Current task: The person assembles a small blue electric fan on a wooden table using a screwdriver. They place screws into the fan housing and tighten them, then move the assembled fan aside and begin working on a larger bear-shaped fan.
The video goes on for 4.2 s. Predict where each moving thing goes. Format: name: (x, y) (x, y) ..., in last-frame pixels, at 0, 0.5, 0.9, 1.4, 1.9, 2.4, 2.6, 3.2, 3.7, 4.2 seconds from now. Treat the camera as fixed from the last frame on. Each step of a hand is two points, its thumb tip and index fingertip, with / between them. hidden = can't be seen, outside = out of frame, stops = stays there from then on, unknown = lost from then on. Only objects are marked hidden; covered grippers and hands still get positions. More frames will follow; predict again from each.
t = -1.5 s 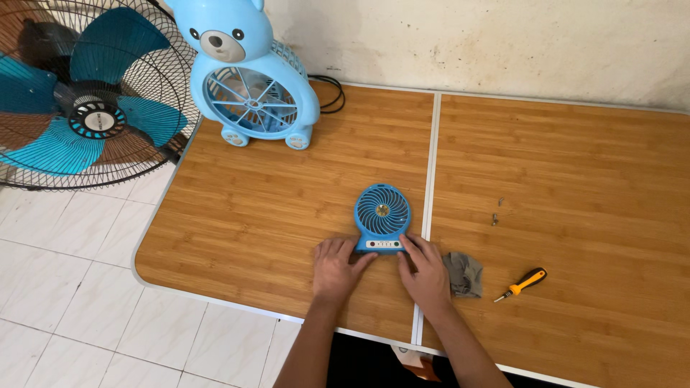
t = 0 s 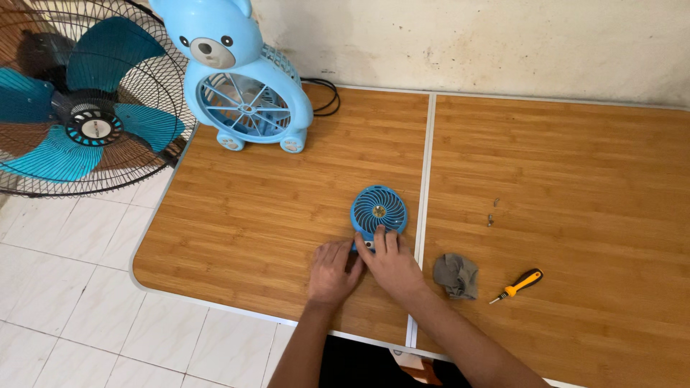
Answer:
small blue fan: (378, 219) (379, 219) (378, 220) (369, 221) (367, 222) (368, 217) (370, 217) (374, 218) (381, 221) (394, 219)
grey cloth: (456, 276) (456, 276) (456, 276) (456, 276) (456, 276) (456, 276) (456, 276) (456, 276) (456, 276) (468, 286)
left hand: (360, 258)/(351, 242) (353, 253)/(350, 238) (353, 255)/(350, 246) (363, 267)/(345, 235) (376, 274)/(342, 227) (362, 257)/(353, 240) (362, 259)/(354, 241) (365, 257)/(355, 239) (370, 258)/(355, 236) (387, 254)/(372, 241)
right hand: (374, 257)/(358, 234) (365, 246)/(361, 227) (368, 246)/(364, 229) (362, 257)/(373, 231) (389, 231)/(392, 222) (399, 231)/(400, 225) (401, 232)/(402, 229) (401, 239)/(405, 231) (467, 237)/(467, 232) (470, 278)/(470, 268)

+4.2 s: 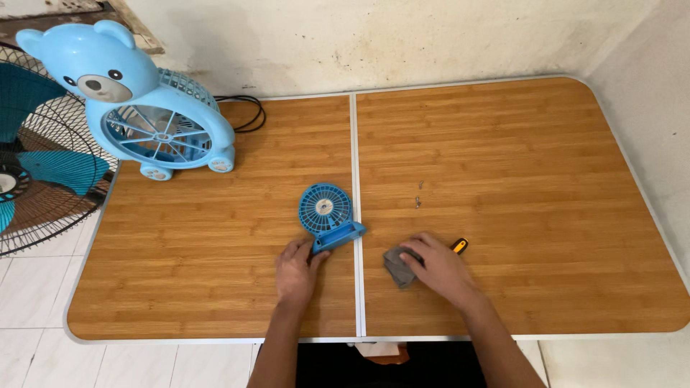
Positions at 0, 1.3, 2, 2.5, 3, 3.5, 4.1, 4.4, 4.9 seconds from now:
small blue fan: (328, 217) (366, 197) stops
small metal screw: (417, 198) (417, 198) (414, 197) (403, 195) (385, 205) (387, 205) (380, 203) stops
left hand: (327, 253)/(311, 243) (377, 234)/(357, 193) (377, 234)/(359, 194) (379, 232)/(369, 194) stops
right hand: (404, 257)/(404, 248) (425, 182)/(423, 175) (420, 197)/(416, 195) (407, 197)/(403, 189) (385, 207)/(386, 199) (387, 207)/(389, 191) (389, 209)/(381, 201) stops

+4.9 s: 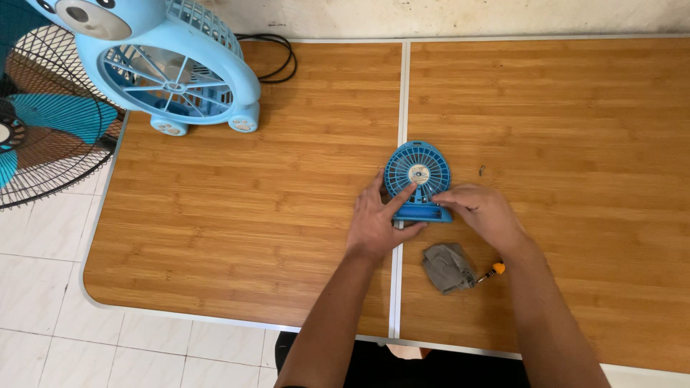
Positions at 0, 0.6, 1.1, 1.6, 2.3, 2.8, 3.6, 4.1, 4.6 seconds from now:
yellow and black screwdriver: (503, 266) (503, 266) (503, 266) (512, 270) (487, 193) (475, 187) (461, 188) (445, 186) (446, 185)
right hand: (445, 206)/(435, 198) (453, 208)/(434, 198) (496, 237)/(493, 225) (502, 259)/(531, 245) (484, 188)/(504, 167) (464, 190)/(503, 171) (447, 193)/(484, 167) (442, 194)/(448, 161) (444, 192)/(452, 150)

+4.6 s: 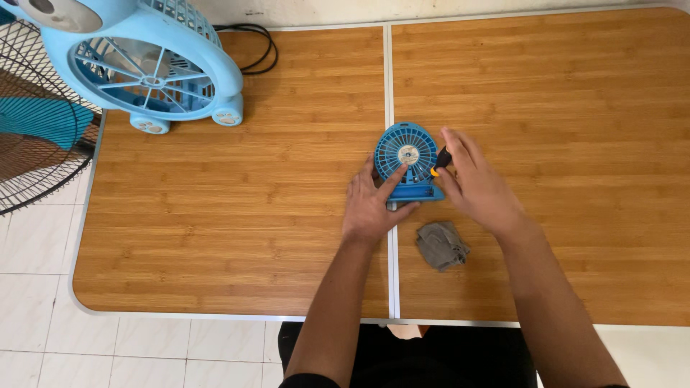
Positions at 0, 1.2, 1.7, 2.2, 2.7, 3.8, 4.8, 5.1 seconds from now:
right hand: (437, 174)/(444, 130) (433, 169)/(442, 129) (423, 169)/(440, 152) (419, 172)/(434, 152) (435, 174)/(428, 140) (435, 171)/(442, 129) (425, 174)/(428, 150) (429, 168)/(446, 149)

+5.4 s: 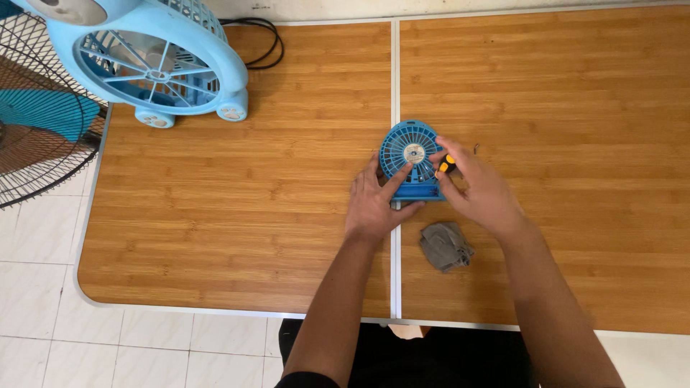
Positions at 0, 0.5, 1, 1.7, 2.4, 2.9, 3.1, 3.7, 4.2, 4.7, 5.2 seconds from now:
right hand: (434, 181)/(437, 139) (434, 168)/(459, 138) (433, 173)/(438, 145) (431, 168)/(441, 141) (442, 164)/(457, 127) (430, 167)/(448, 146) (438, 165)/(454, 135) (429, 157)/(462, 155) (434, 167)/(440, 125) (433, 160)/(447, 124) (423, 160)/(454, 142)

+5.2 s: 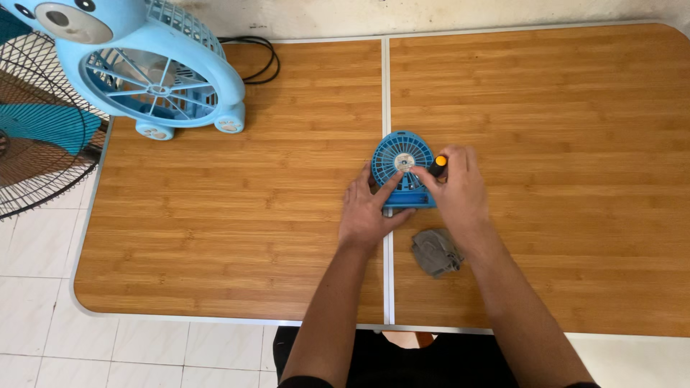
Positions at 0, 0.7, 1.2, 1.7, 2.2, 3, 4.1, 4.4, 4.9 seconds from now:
yellow and black screwdriver: (434, 169) (458, 195) (458, 204) (464, 213) stops
grey cloth: (437, 252) (437, 252) (437, 252) (437, 243) (532, 213) (534, 222) stops
small metal screw: hidden hidden (455, 181) (455, 181) (455, 181) (455, 180) (383, 178) stops
left hand: (411, 216)/(401, 174) (412, 216)/(401, 173) (416, 214)/(382, 162) (413, 212)/(379, 167) (410, 212)/(390, 168) (409, 214)/(391, 169) (408, 217)/(375, 168) stops
right hand: (413, 171)/(441, 155) (442, 196)/(461, 180) (453, 204)/(465, 189) (435, 261)/(432, 238) (524, 221)/(532, 202) (455, 186)/(459, 171) (393, 190)/(381, 172) (393, 196)/(377, 171) (391, 195)/(381, 178)

